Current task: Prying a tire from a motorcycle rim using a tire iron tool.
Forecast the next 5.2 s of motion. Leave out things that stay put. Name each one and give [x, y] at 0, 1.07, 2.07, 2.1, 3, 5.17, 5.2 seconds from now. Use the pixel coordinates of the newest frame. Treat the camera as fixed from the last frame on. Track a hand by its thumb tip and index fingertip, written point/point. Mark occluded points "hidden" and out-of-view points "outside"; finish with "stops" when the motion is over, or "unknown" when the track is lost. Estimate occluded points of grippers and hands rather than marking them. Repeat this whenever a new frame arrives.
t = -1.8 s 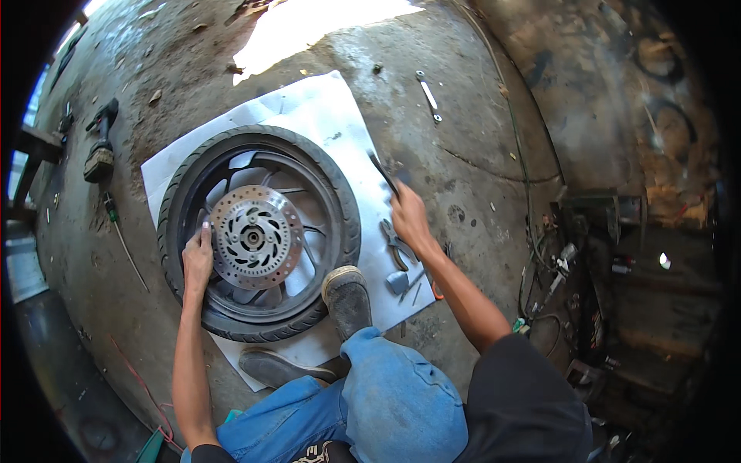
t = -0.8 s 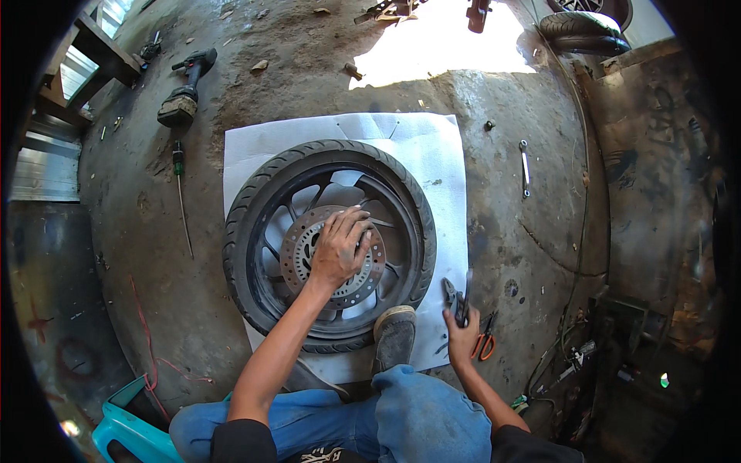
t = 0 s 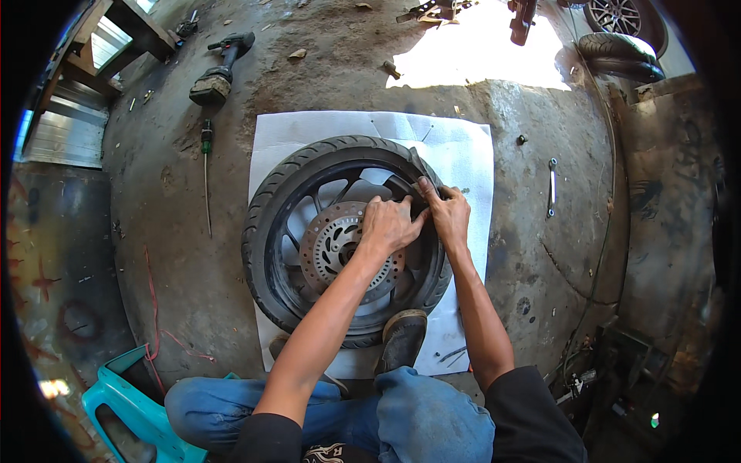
metal tire iron: [426, 176] [424, 182] [471, 200] [470, 202] [448, 186] [478, 293] [477, 292]
small grey plastic rim protector: [411, 204] [408, 195] [430, 194] [429, 195] [430, 209] [398, 209] [403, 215]
left hand: [429, 213]/[406, 206] [430, 207]/[405, 212] [443, 211]/[405, 210] [443, 211]/[405, 210] [441, 211]/[405, 218] [398, 204]/[391, 209] [403, 210]/[397, 216]
right hand: [424, 182]/[437, 192] [429, 193]/[434, 192] [485, 217]/[483, 200] [484, 221]/[483, 204] [462, 178]/[463, 182] [472, 309]/[467, 306] [474, 308]/[469, 305]

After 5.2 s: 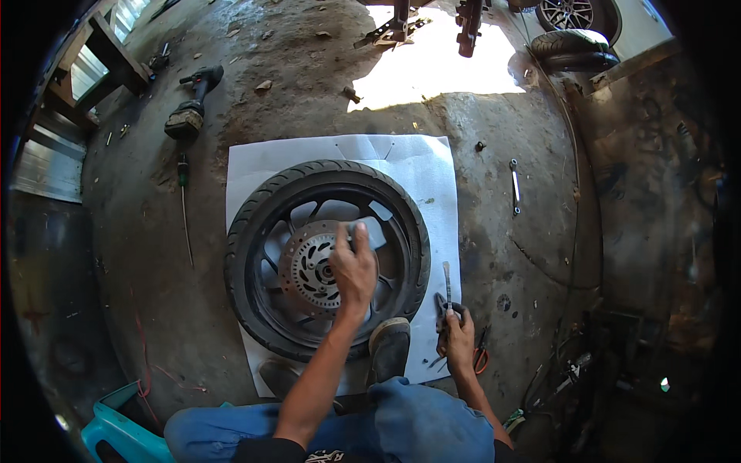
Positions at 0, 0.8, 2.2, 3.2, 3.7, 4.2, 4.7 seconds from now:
metal tire iron: [449, 295] [442, 251] [445, 240] [393, 268] [463, 276] [430, 292] [430, 213]
small grey plastic rim protector: [369, 234] [410, 243] [417, 246] [345, 218] [351, 214] [356, 211] [300, 209]
left hand: [367, 226]/[363, 233] [426, 245]/[406, 240] [427, 255]/[420, 257] [359, 219]/[352, 210] [388, 222]/[361, 212] [358, 216]/[346, 207] [308, 211]/[294, 206]
right hand: [449, 310]/[444, 309] [463, 256]/[457, 263] [462, 238]/[456, 242] [383, 270]/[382, 274] [434, 287]/[439, 287] [406, 290]/[423, 287] [415, 224]/[426, 223]

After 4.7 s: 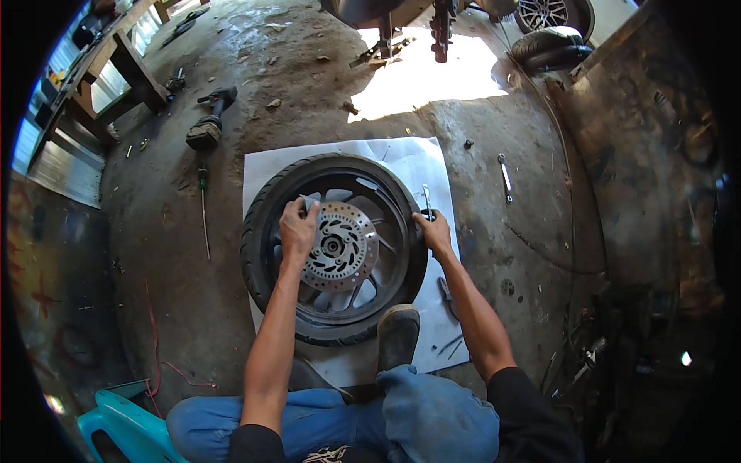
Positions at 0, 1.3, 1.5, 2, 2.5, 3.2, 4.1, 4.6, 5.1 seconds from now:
metal tire iron: [428, 208] [423, 219] [421, 214] [416, 204] [400, 230] [393, 240] [434, 261] [441, 245] [432, 247]
small grey plastic rim protector: [310, 204] [387, 216] [388, 214] [390, 210] [367, 205] [359, 203] [402, 238] [413, 238] [409, 235]
left hand: [317, 204]/[305, 202] [395, 211]/[383, 217] [394, 208]/[385, 218] [400, 198]/[392, 221] [366, 199]/[363, 209] [357, 194]/[354, 196] [411, 243]/[399, 233] [427, 241]/[407, 232] [427, 235]/[409, 233]
right hand: [415, 218]/[425, 219] [440, 228]/[438, 223] [440, 215]/[438, 212] [421, 196]/[427, 208] [400, 224]/[400, 221] [388, 250]/[380, 256] [447, 266]/[439, 268] [452, 240]/[454, 247] [438, 243]/[445, 247]

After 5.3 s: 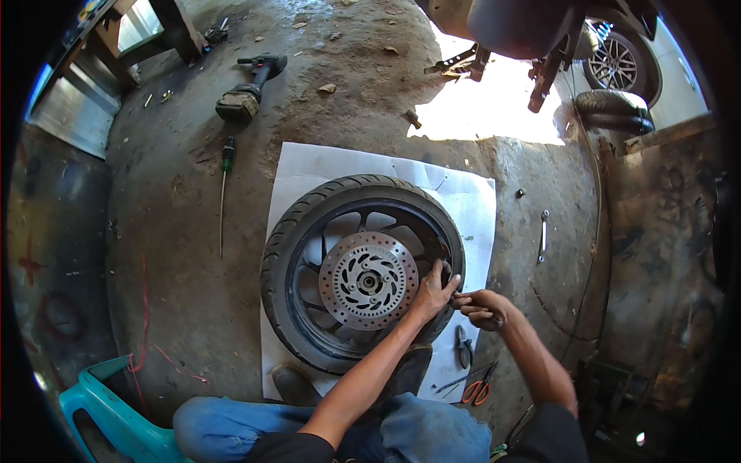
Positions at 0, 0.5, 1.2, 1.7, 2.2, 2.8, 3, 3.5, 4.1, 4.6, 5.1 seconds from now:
metal tire iron: [461, 299] [446, 297] [430, 291] [457, 324] [465, 300] [478, 303] [486, 311] [468, 299] [477, 272] [464, 288] [426, 299]
small grey plastic rim protector: [446, 273] [439, 267] [430, 251] [417, 246] [377, 228] [435, 277] [447, 276] [447, 272] [458, 264] [450, 257] [429, 256]
left hand: [461, 277]/[447, 267] [451, 267]/[428, 269] [434, 246]/[417, 241] [422, 244]/[412, 240] [379, 227]/[368, 220] [431, 285]/[422, 271] [455, 286]/[445, 278] [456, 274]/[444, 276] [467, 260]/[452, 265] [461, 250]/[448, 260] [445, 257]/[426, 258]
right hand: [462, 295]/[470, 299] [443, 294]/[444, 292] [421, 294]/[422, 295] [442, 322]/[444, 332] [446, 296]/[456, 302] [474, 315]/[481, 304] [486, 321]/[484, 314] [478, 314]/[476, 308] [485, 271]/[484, 279] [465, 281]/[466, 285] [421, 300]/[417, 302]

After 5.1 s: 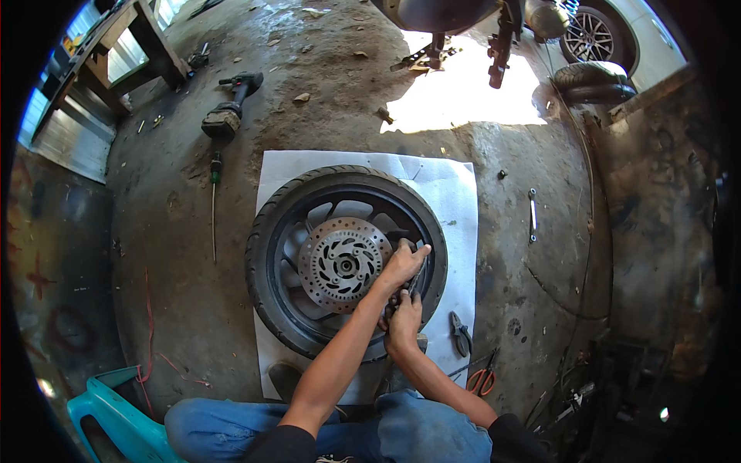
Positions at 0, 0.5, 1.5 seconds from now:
metal tire iron: [411, 287] [448, 300] [446, 313]
left hand: [428, 245]/[411, 249] [407, 244]/[406, 237] [391, 255]/[390, 253]
right hand: [406, 289]/[402, 291] [439, 318]/[438, 312] [439, 326]/[436, 322]

